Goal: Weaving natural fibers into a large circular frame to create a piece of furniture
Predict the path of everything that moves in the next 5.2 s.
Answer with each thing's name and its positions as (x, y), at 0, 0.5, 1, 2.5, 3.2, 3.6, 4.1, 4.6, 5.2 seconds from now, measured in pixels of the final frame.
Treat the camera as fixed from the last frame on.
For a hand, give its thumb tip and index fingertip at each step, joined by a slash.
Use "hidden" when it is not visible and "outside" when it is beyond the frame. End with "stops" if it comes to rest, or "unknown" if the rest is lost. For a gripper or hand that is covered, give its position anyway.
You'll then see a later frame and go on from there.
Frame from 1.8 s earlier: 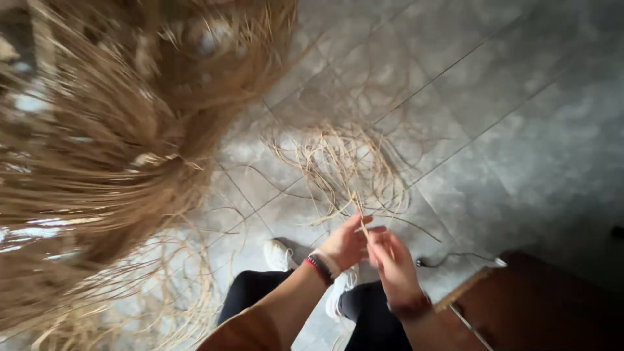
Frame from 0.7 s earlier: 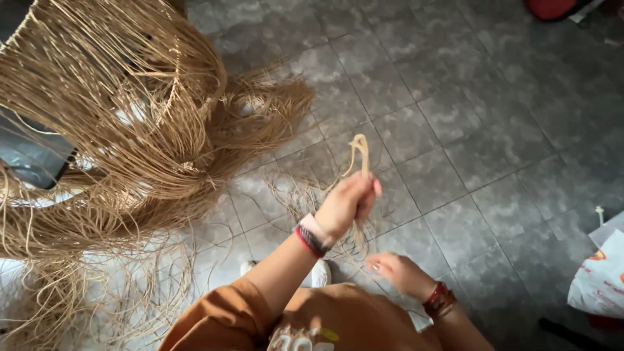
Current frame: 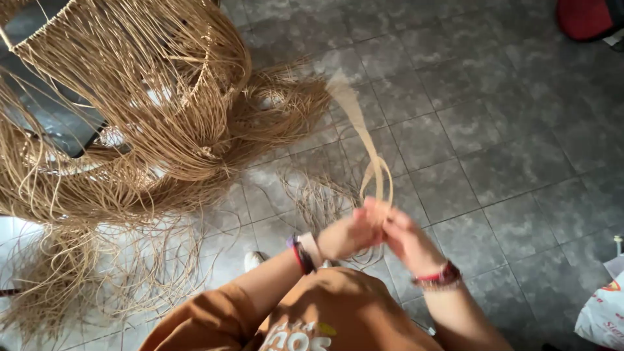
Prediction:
long tan fiber strand: (378, 195) (338, 186) (361, 198) (375, 253) (398, 232) (351, 207) (255, 206) (152, 185) (71, 146)
left hand: (375, 229)/(377, 239) (346, 175)/(354, 184) (365, 227)/(366, 230) (361, 210)/(386, 204) (285, 187)/(238, 161) (287, 224)/(297, 212) (234, 228)/(237, 218) (131, 205)/(139, 192) (14, 214)/(27, 203)
right hand: (373, 218)/(362, 205) (380, 231)/(361, 231) (354, 198)/(338, 197) (360, 224)/(355, 248) (416, 225)/(409, 234) (386, 211)/(381, 214) (278, 201)/(274, 208) (167, 176)/(170, 183) (101, 126)/(110, 132)

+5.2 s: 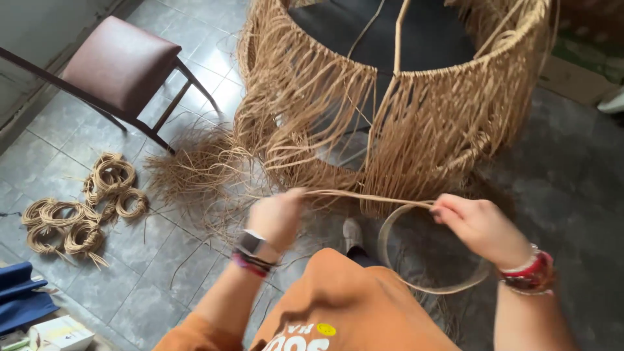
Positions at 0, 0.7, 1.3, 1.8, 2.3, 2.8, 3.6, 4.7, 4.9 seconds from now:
long tan fiber strand: (390, 200) (396, 146) (386, 122) (406, 100) (376, 82) (390, 96) (390, 89) (380, 117) (381, 120)
left hand: (303, 208)/(313, 203) (394, 161)/(394, 112) (350, 120)/(354, 119) (381, 107)/(384, 92) (378, 109)/(377, 87) (390, 127)/(389, 128) (392, 114)/(392, 103) (391, 142)/(389, 144) (395, 159)/(392, 158)
right hand: (434, 213)/(427, 215) (398, 147)/(402, 151) (421, 125)/(421, 131) (429, 91)/(418, 92) (383, 72)/(386, 75) (395, 112)/(382, 110) (397, 98)/(391, 108) (382, 104)/(380, 106) (385, 107)/(381, 108)

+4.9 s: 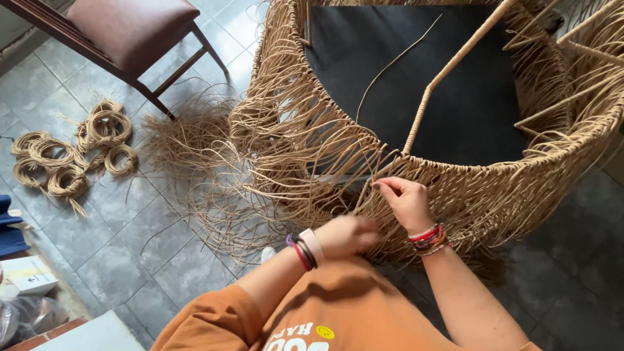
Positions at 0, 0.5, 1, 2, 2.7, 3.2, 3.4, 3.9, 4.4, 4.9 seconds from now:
long tan fiber strand: (371, 193) (373, 201) (370, 189) (377, 220) (365, 201) (359, 207) (360, 201) (361, 194) (360, 180) (382, 167)
left hand: (373, 243)/(372, 237) (367, 243)/(364, 243) (370, 197)/(369, 195) (377, 229)/(377, 234) (374, 217)/(372, 227) (336, 242)/(330, 242) (355, 211)/(346, 222) (352, 236)/(351, 235) (352, 215)/(355, 201) (361, 95)/(357, 121)
right hand: (379, 183)/(374, 183) (383, 189)/(372, 181) (379, 189)/(369, 182) (378, 191)/(364, 175) (371, 191)/(355, 173) (373, 190)/(357, 174) (370, 189)/(357, 173) (367, 188)/(356, 173) (363, 186)/(352, 174) (389, 186)/(383, 181)

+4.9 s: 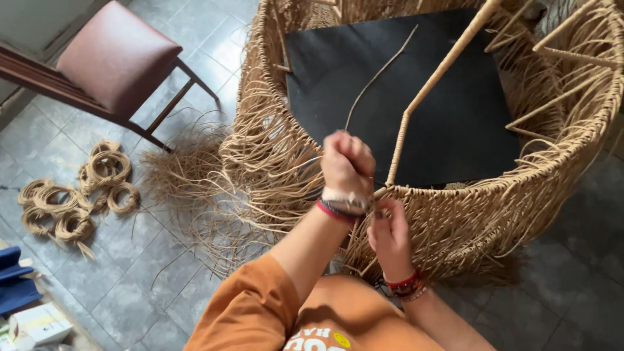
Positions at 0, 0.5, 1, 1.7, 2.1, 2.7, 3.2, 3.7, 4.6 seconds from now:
long tan fiber strand: (371, 198) (365, 196) (354, 221) hidden hidden hidden hidden hidden hidden
long tan fiber strand: hidden hidden hidden hidden hidden hidden (389, 318) outside outside
left hand: (339, 130)/(339, 157) (332, 100)/(334, 122) (337, 245)/(336, 262) (263, 283)/(266, 284) outside outside (361, 336)/(360, 343) outside outside
right hand: (380, 217)/(373, 212) (373, 231)/(364, 234) (316, 265)/(323, 259) (312, 339)/(321, 317) outside outside/(381, 350) (387, 320)/(389, 318) outside outside

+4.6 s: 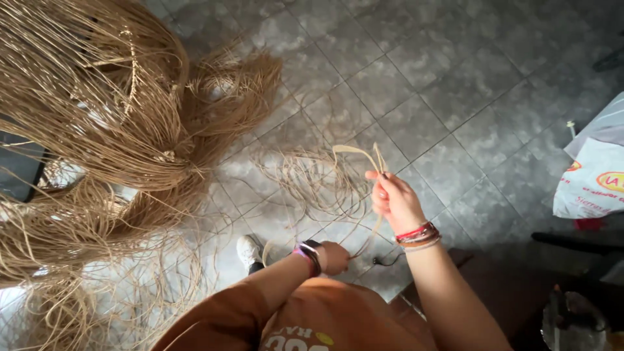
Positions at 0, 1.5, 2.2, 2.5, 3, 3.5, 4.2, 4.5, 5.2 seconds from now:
long tan fiber strand: (378, 210) (375, 205) (375, 214) (380, 209) (381, 213) (369, 224) (363, 239) (378, 240) (381, 220)
left hand: (352, 266)/(349, 262) (372, 193)/(377, 192) (378, 185)/(386, 184) (371, 223)/(376, 238) (369, 246)/(371, 234) (368, 239)/(372, 249) (350, 186)/(372, 189) (379, 212)/(394, 184) (315, 156)/(329, 176)
right hand: (380, 184)/(370, 180) (379, 229)/(371, 247) (368, 240)/(361, 256) (389, 211)/(374, 198) (387, 212)/(373, 221) (403, 192)/(384, 192) (401, 222)/(384, 221) (390, 218)/(384, 206) (399, 223)/(390, 227)

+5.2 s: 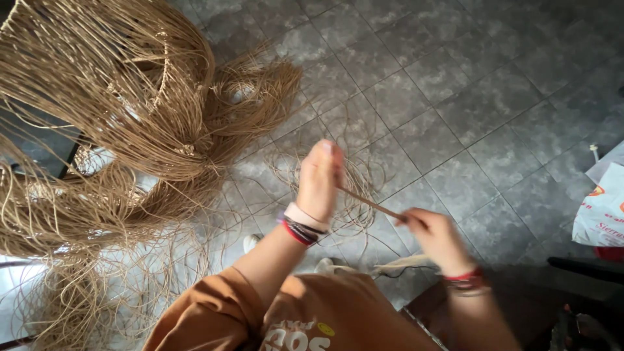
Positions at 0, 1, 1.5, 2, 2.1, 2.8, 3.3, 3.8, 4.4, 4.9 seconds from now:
long tan fiber strand: (388, 213) (286, 179) (175, 158) (91, 154) (75, 169) (11, 104) (14, 111) outside (3, 94) outside
left hand: (329, 145)/(340, 166) (219, 218)/(202, 191) (115, 228)/(104, 218) (63, 222)/(48, 215) (82, 193)/(38, 159) outside outside outside (20, 101)/(19, 103) (2, 102)/(6, 98)
right hand: (406, 219)/(396, 222) (316, 177)/(311, 181) (199, 147)/(204, 153) (98, 134)/(112, 140) (76, 154)/(90, 157) (29, 73)/(42, 80) (48, 63)/(61, 69) outside outside (6, 94)/(20, 103)

